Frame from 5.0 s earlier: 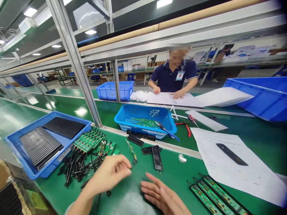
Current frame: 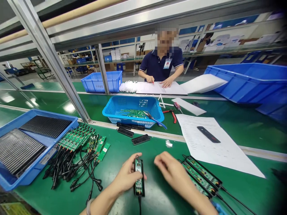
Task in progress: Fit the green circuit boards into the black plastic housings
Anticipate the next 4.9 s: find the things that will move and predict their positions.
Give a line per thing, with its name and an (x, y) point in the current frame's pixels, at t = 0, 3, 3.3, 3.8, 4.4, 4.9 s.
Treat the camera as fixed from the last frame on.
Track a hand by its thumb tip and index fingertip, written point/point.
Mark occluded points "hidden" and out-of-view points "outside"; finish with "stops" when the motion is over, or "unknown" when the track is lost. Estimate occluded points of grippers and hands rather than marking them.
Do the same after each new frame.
green circuit board with cable: (139, 177) (184, 186) stops
black plastic housing: (139, 178) (184, 187) stops
green circuit board with cable: hidden (142, 171) (140, 173) (135, 165) stops
black plastic housing: (125, 132) (141, 171) (140, 174) (135, 166) stops
left hand: (143, 178)/(143, 156) (145, 170)/(134, 148) (144, 170)/(131, 149) (137, 160)/(128, 147) stops

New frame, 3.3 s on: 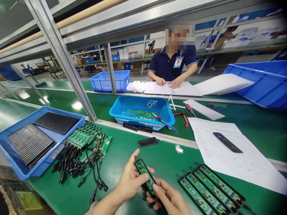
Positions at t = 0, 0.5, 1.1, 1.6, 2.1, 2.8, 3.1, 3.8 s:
green circuit board with cable: (147, 177) (141, 168) (142, 167) (142, 169) (142, 171) (143, 172) (140, 171) (146, 197)
black plastic housing: (147, 178) (141, 169) (142, 168) (142, 169) (143, 171) (143, 170) (140, 172) (147, 198)
left hand: (152, 174)/(138, 151) (144, 163)/(134, 149) (144, 164)/(134, 148) (144, 165)/(134, 148) (144, 169)/(134, 151) (145, 170)/(135, 155) (145, 169)/(138, 149) (148, 196)/(156, 170)
right hand: (152, 183)/(147, 183) (150, 187)/(154, 194) (154, 186)/(151, 200) (155, 181)/(145, 179) (157, 183)/(147, 175) (157, 184)/(150, 181) (152, 185)/(148, 185) (156, 189)/(147, 183)

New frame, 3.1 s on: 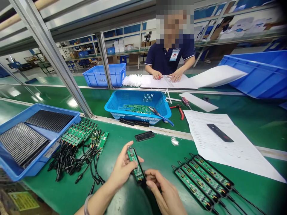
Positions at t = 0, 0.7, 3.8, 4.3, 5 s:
green circuit board with cable: (136, 165) (142, 189) (186, 191) stops
black plastic housing: (136, 166) (143, 190) (185, 192) stops
green circuit board with cable: hidden hidden (155, 170) (147, 171) (144, 168)
black plastic housing: (145, 136) (145, 136) (140, 171) (139, 171) (142, 170)
left hand: (141, 163)/(134, 144) (145, 189)/(152, 163) (148, 164)/(149, 158) (139, 163)/(140, 152) (143, 167)/(136, 151)
right hand: (148, 178)/(145, 178) (152, 182)/(144, 176) (153, 184)/(151, 189) (149, 179)/(151, 177) (151, 182)/(150, 168)

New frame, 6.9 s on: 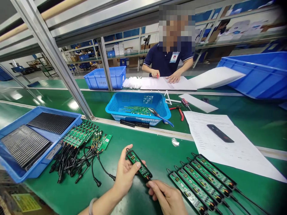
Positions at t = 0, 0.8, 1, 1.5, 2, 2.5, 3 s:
green circuit board with cable: (139, 165) (137, 169) (141, 181) (142, 186) (140, 176) (143, 177) (175, 194)
black plastic housing: (139, 165) (138, 170) (142, 182) (143, 188) (141, 176) (143, 178) (175, 195)
left hand: (140, 162)/(130, 146) (143, 168)/(136, 147) (146, 182)/(147, 157) (147, 187)/(149, 161) (142, 163)/(141, 157) (142, 163)/(141, 159) (146, 171)/(142, 157)
right hand: (149, 182)/(146, 192) (147, 181)/(144, 179) (150, 177)/(143, 171) (150, 180)/(142, 176) (177, 140)/(177, 146) (148, 189)/(145, 171) (190, 198)/(193, 183)

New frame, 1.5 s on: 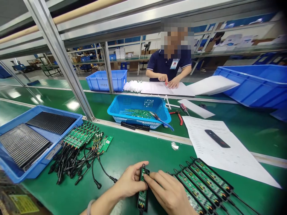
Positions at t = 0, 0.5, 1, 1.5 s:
green circuit board with cable: (143, 189) (142, 178) (144, 179) (176, 197)
black plastic housing: (144, 190) (142, 178) (144, 180) (176, 198)
left hand: (148, 190)/(150, 164) (144, 165)/(142, 159) (143, 165)/(142, 161) (148, 173)/(143, 159)
right hand: (152, 182)/(144, 178) (177, 144)/(177, 150) (148, 192)/(146, 173) (190, 202)/(193, 187)

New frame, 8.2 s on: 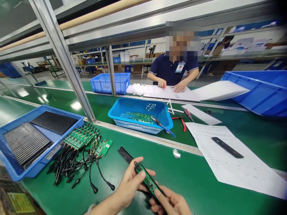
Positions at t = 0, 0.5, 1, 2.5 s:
green circuit board with cable: (148, 181) (140, 172) (142, 172) (142, 191)
black plastic housing: (150, 181) (141, 172) (143, 172) (143, 192)
left hand: (146, 173)/(142, 160) (140, 165)/(135, 157) (145, 171)/(135, 151) (142, 191)/(145, 162)

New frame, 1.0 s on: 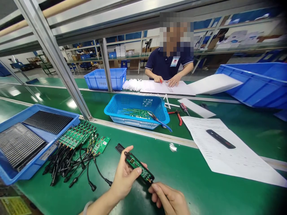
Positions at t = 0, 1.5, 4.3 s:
green circuit board with cable: (139, 168) (140, 186) (197, 187)
black plastic housing: (140, 168) (141, 187) (197, 188)
black plastic housing: (122, 150) (122, 150) (145, 176)
left hand: (142, 167)/(132, 147) (140, 186)/(142, 158) (145, 172)/(138, 149)

